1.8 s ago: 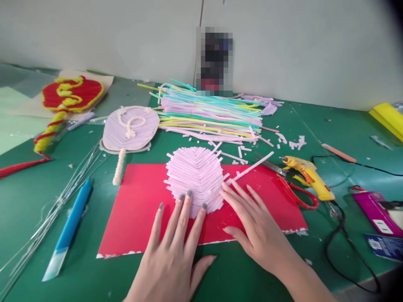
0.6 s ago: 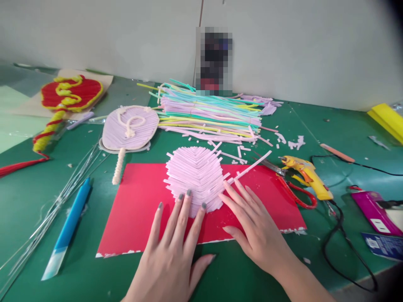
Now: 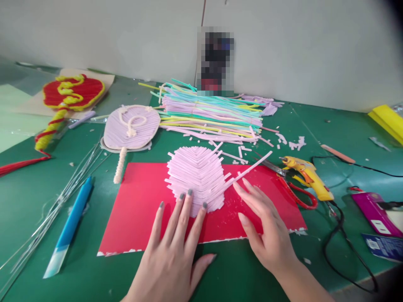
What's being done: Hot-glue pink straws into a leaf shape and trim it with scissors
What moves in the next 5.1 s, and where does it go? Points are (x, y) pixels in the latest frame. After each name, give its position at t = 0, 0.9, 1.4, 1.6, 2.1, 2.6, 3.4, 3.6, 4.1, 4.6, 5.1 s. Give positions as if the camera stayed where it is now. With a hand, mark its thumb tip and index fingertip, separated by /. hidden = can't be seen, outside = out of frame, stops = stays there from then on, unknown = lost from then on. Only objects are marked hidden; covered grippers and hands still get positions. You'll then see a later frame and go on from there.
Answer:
left hand: (215, 251)/(205, 209) (213, 251)/(205, 209) (212, 251)/(205, 209) (213, 252)/(205, 210) (211, 252)/(202, 210) (208, 248)/(215, 212) (215, 251)/(215, 212) (215, 251)/(214, 212) (215, 249)/(213, 211) (209, 248)/(213, 210) (179, 172)/(169, 147)
right hand: (240, 216)/(239, 193) (228, 227)/(222, 206) (223, 234)/(217, 211) (220, 237)/(214, 213) (218, 240)/(211, 216) (235, 208)/(226, 201) (223, 189)/(221, 193) (212, 192)/(211, 193) (214, 187)/(215, 191) (286, 146)/(289, 133) (289, 198)/(282, 197)

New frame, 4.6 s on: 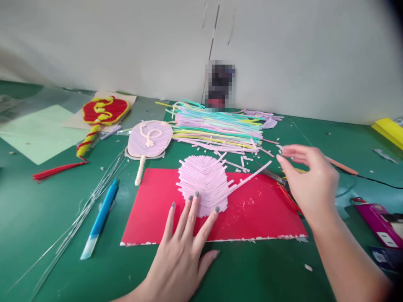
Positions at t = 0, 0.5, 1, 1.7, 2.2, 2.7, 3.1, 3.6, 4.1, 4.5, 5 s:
pink straw leaf: (203, 185) (203, 185) (210, 188) (239, 195) (232, 207) (217, 216) (217, 216) (218, 216) (215, 216) (216, 217) (218, 217)
yellow hot glue gun: (307, 181) (307, 181) (307, 181) (307, 181) (307, 181) (307, 181) (307, 181) (304, 177) (342, 164) (302, 175) (264, 177)
left hand: (214, 246)/(218, 210) (190, 177)/(181, 155) (198, 167)/(197, 157) (225, 203)/(211, 197) (218, 262)/(220, 263) outside (199, 191)/(198, 186) (201, 190)/(199, 187) (202, 178)/(198, 182) (197, 180)/(195, 185) (235, 224)/(224, 198)
right hand: (280, 156)/(283, 145) (286, 202)/(281, 203) (266, 224)/(256, 216) (272, 218)/(252, 193) (263, 201)/(251, 177) (233, 185)/(230, 165) (324, 181)/(320, 185) (295, 183)/(303, 186) (330, 175)/(333, 171) (288, 191)/(304, 180) (261, 191)/(268, 178)

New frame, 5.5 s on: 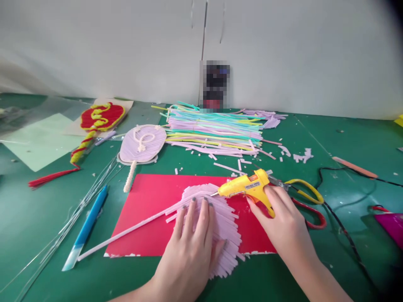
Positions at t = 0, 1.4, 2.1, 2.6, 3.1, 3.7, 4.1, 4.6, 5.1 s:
yellow hot glue gun: (251, 186) (245, 185) (251, 187) (255, 189) (260, 191) (267, 196) (284, 197) (296, 186) (295, 186)
right hand: (253, 200)/(256, 185) (252, 200)/(253, 188) (256, 204)/(258, 192) (262, 207)/(263, 193) (266, 210)/(268, 193) (273, 216)/(277, 196) (284, 216)/(290, 201) (297, 197)/(302, 184) (234, 198)/(227, 194)

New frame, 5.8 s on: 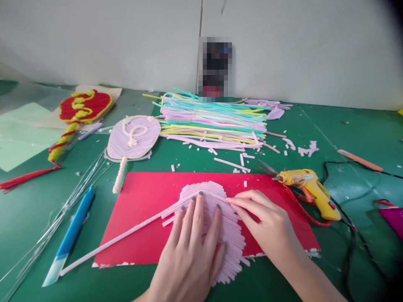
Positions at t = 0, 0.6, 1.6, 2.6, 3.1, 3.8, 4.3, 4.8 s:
right hand: (237, 204)/(227, 202) (240, 207)/(226, 203) (241, 210)/(226, 204) (240, 210)/(223, 201) (243, 209)/(229, 204) stops

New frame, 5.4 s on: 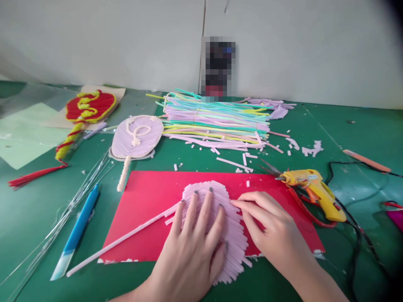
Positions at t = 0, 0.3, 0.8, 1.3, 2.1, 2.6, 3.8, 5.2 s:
pink straw leaf: (210, 227) (210, 227) (210, 227) (210, 227) (210, 227) (210, 227) (209, 233) (256, 187)
left hand: (227, 242)/(223, 209) (227, 241)/(223, 208) (226, 242)/(223, 211) (226, 241)/(225, 206) (227, 241)/(225, 206) (227, 242)/(227, 207) (169, 205)/(176, 202) (228, 212)/(222, 189)
right hand: (248, 208)/(231, 203) (247, 208)/(232, 203) (247, 208)/(231, 204) (247, 208)/(233, 204) (245, 209)/(230, 203) (245, 209)/(230, 203) (232, 194)/(231, 180) (285, 221)/(270, 178)

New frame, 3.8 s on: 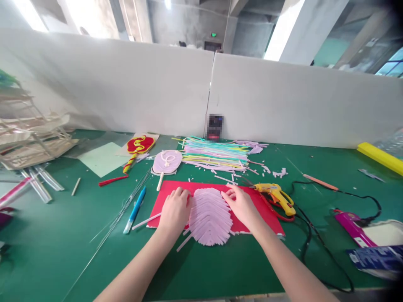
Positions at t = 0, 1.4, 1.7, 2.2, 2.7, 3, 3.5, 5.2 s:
pink straw leaf: (210, 216) (228, 177) (217, 181) (217, 185) (212, 186) (213, 187) (213, 187) (217, 156)
yellow hot glue gun: (276, 194) (276, 194) (276, 194) (275, 192) (274, 188) (290, 179) (291, 185) (291, 185)
left hand: (188, 196)/(191, 197) (216, 186)/(215, 182) (214, 186)/(213, 181) (211, 189)/(212, 182) (211, 188)/(210, 180) (212, 188)/(211, 181) (216, 190)/(211, 180) (220, 159)/(216, 152)
right hand: (223, 192)/(223, 186) (237, 188)/(237, 178) (224, 192)/(224, 184) (286, 199)/(285, 197) (282, 197)/(283, 199) (296, 189)/(297, 192) (271, 202)/(271, 198) (253, 196)/(247, 210)

